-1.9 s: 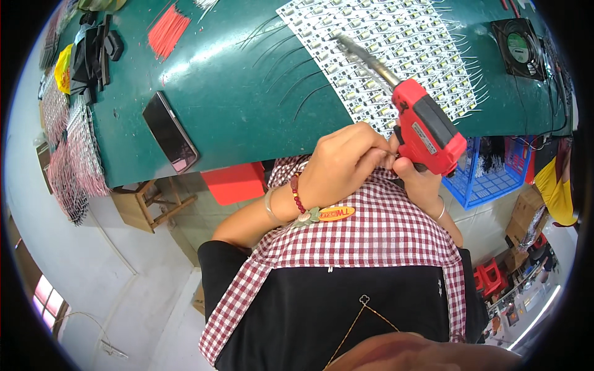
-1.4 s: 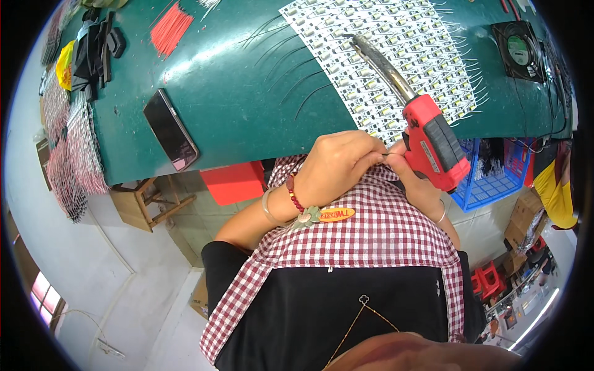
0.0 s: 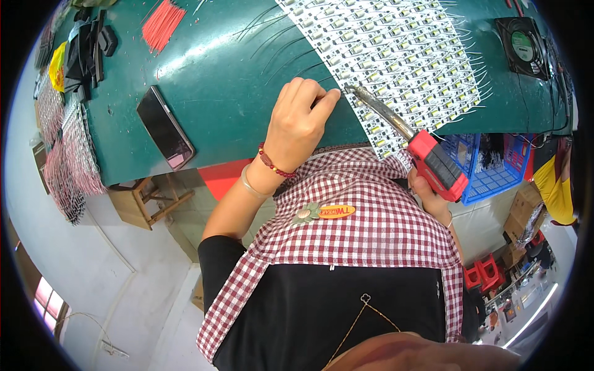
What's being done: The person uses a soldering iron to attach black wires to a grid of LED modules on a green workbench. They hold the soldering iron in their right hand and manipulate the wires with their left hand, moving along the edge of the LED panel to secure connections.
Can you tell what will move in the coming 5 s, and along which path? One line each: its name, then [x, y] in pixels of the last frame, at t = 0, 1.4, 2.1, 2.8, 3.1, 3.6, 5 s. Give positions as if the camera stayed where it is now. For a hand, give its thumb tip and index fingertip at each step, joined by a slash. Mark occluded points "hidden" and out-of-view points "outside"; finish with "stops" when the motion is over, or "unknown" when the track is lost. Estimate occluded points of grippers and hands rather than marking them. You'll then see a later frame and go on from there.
red soldering gun: [425, 153] [425, 164] [423, 165] [435, 167] [427, 173] [426, 174] [428, 179]
thin black wires: [341, 91] [348, 103] [348, 105] [348, 106] [356, 115] [354, 113] [358, 125]
left hand: [323, 102]/[336, 94] [328, 116]/[344, 105] unknown
right hand: [407, 179]/[410, 166] [408, 189]/[410, 178] [408, 190]/[409, 180] [416, 192]/[412, 186] [409, 200]/[410, 191] [407, 200]/[409, 193] [411, 203]/[413, 197]

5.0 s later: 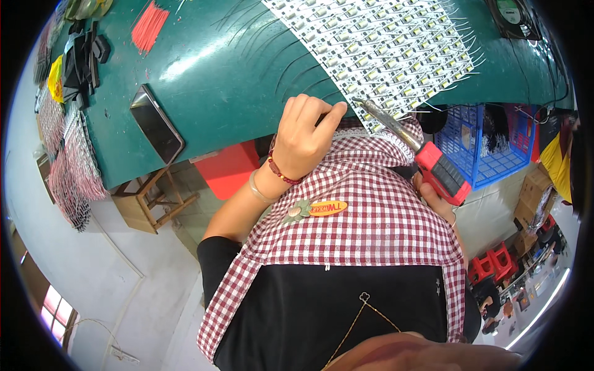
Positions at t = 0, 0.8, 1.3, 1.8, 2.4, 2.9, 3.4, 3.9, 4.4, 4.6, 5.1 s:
red soldering gun: [431, 160] [429, 161] [431, 171] [426, 171] [430, 166] [428, 167] [427, 171] [426, 173] [434, 171] [450, 159] [483, 92]
thin black wires: [347, 104] [344, 101] [352, 113] [346, 110] [344, 106] [349, 115] [349, 117] [349, 116] [350, 114] [348, 115] [332, 124]
left hand: [327, 114]/[345, 106] [328, 110]/[342, 103] [338, 122]/[344, 115] [332, 120]/[339, 113] [328, 115]/[338, 109] [332, 123]/[344, 118] [329, 126]/[346, 121] [332, 124]/[345, 119] [333, 123]/[346, 119] [327, 126]/[346, 118] [257, 140]/[266, 130]
right hand: [415, 188]/[416, 181] [412, 189]/[414, 180] [412, 196]/[415, 189] [408, 196]/[412, 185] [409, 192]/[411, 182] [410, 192]/[413, 179] [411, 195]/[414, 179] [406, 192]/[414, 178] [417, 191]/[418, 175] [439, 185]/[429, 158] [474, 116]/[455, 88]

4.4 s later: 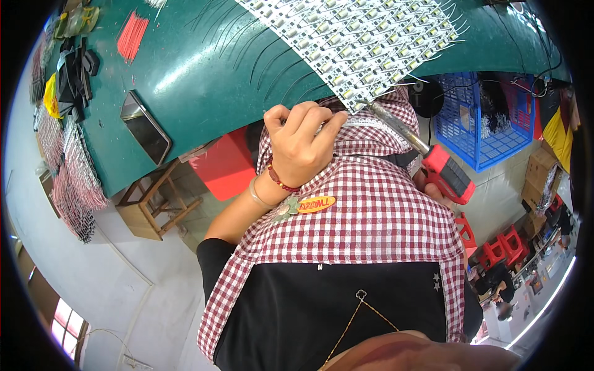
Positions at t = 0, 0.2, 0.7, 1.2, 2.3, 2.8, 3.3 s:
red soldering gun: [437, 162] [453, 150] [484, 78] [451, 56] [491, 50] [487, 7] outside
thin black wires: [344, 111] [343, 112] [327, 123] stops
small bunch of white wires: hidden hidden hidden outside outside [153, 4] outside
left hand: [328, 121]/[341, 116] [323, 124]/[341, 115] [251, 144]/[259, 134] [200, 26]/[197, 13] outside [169, 0]/outside outside
right hand: [421, 185]/[420, 168] [443, 178]/[431, 149] [475, 104]/[454, 75] [457, 84]/[429, 68] [492, 79]/[468, 57] [493, 42]/[463, 20] [489, 24]/[456, 3]

